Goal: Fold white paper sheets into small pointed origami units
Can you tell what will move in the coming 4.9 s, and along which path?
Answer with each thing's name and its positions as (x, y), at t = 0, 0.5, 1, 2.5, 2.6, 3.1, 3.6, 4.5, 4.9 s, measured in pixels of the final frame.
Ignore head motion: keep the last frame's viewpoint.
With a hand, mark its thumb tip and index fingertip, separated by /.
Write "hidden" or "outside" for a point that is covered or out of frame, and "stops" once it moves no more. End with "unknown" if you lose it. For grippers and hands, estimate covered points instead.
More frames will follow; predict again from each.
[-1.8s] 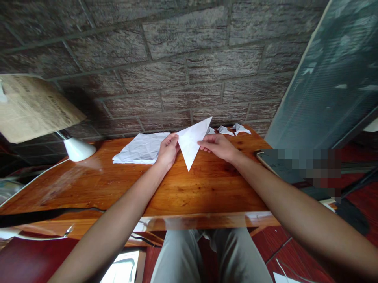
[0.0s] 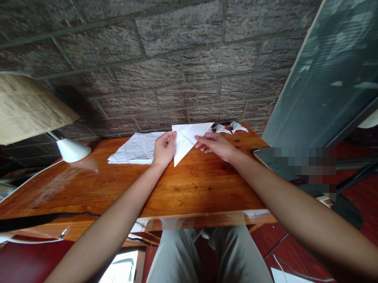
folded white paper sheet: (185, 138) (186, 139) (194, 149) (197, 164) (198, 164) (195, 161) (192, 154) (195, 149) (194, 149)
left hand: (179, 132)/(180, 135) (190, 141)/(186, 133) (194, 145)/(193, 146) (198, 149)/(203, 153) (198, 148)/(201, 154) (196, 149)/(193, 146) (193, 146)/(190, 141) (196, 159)/(195, 151) (196, 160)/(195, 152)
right hand: (193, 138)/(197, 144) (193, 138)/(197, 144) (205, 122)/(206, 128) (195, 145)/(196, 148) (195, 144)/(197, 148) (194, 147)/(194, 148) (195, 163)/(196, 159) (198, 161)/(198, 156) (198, 163)/(198, 156)

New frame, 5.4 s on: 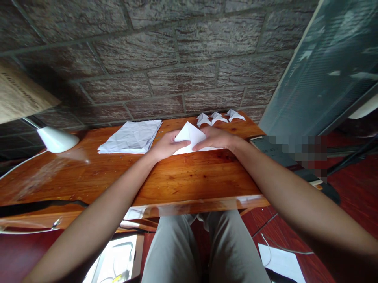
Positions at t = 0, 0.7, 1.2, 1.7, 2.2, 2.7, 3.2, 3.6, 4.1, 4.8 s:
folded white paper sheet: (190, 138) (189, 134) (187, 138) (179, 132) (191, 137) (188, 133) (194, 138) (196, 142) (199, 142) (199, 140)
left hand: (192, 143)/(191, 138) (190, 138)/(187, 135) (188, 133)/(186, 131) (181, 125)/(178, 122) (188, 134)/(186, 127) (181, 125)/(181, 127) (187, 130)/(189, 132) (189, 133)/(191, 136) (187, 129)/(191, 129) (190, 134)/(189, 127)
right hand: (194, 150)/(191, 144) (192, 137)/(194, 138) (189, 141)/(192, 138) (193, 123)/(201, 112) (195, 111)/(198, 119) (193, 120)/(191, 121) (188, 131)/(191, 133) (188, 131)/(193, 134) (189, 128)/(192, 125) (189, 126)/(195, 122)

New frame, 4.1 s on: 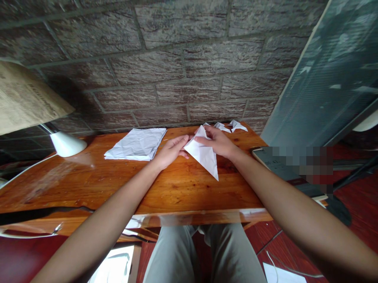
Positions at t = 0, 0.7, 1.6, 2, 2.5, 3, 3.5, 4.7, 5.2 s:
folded white paper sheet: (203, 152) (203, 150) (182, 149) (185, 152) (185, 153) (186, 153) (185, 151) (181, 149) (189, 148)
left hand: (192, 139)/(195, 139) (194, 144)/(193, 137) (183, 132)/(179, 130) (188, 136)/(185, 134) (189, 136)/(185, 134) (191, 138)/(187, 135) (190, 136)/(187, 134) (182, 133)/(181, 130) (184, 135)/(181, 134)
right hand: (193, 139)/(196, 135) (193, 137)/(199, 133) (191, 153)/(184, 135) (192, 137)/(191, 143) (191, 141)/(190, 143) (190, 136)/(189, 143) (191, 139)/(191, 139) (189, 138)/(191, 125) (198, 132)/(199, 122)

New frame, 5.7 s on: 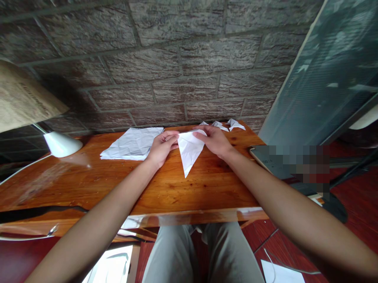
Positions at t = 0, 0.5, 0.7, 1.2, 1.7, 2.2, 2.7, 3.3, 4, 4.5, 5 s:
folded white paper sheet: (190, 149) (190, 149) (190, 147) (190, 147) (190, 147) (191, 147) (190, 147) (192, 146) (192, 146) (183, 144) (182, 150)
right hand: (192, 133)/(191, 129) (192, 136)/(191, 130) (192, 135)/(191, 129) (193, 134)/(192, 129) (191, 134)/(191, 129) (187, 138)/(189, 134) (186, 138)/(188, 135) (187, 136)/(191, 134) (188, 137)/(190, 128) (192, 130)/(185, 127) (191, 135)/(191, 134)

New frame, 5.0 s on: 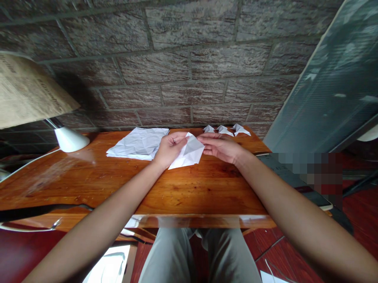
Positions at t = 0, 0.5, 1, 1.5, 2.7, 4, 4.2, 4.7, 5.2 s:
right hand: (198, 138)/(198, 138) (197, 138)/(197, 139) (195, 137)/(195, 139) (195, 141)/(195, 142) (193, 143)/(196, 145) stops

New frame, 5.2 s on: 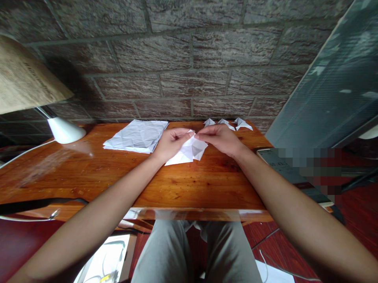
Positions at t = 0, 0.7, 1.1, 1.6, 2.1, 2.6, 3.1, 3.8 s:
left hand: (196, 133)/(195, 133) (194, 130)/(193, 136) (195, 131)/(192, 135) (197, 135)/(191, 140) (195, 134)/(189, 141) (195, 133)/(189, 138) (191, 127)/(190, 133) (194, 133)/(193, 136)
right hand: (195, 138)/(195, 138) (194, 137)/(194, 138) (195, 138)/(193, 140) (195, 139)/(195, 141) (196, 140)/(195, 142) (196, 138)/(197, 143) (195, 137)/(195, 139) (199, 128)/(197, 136)

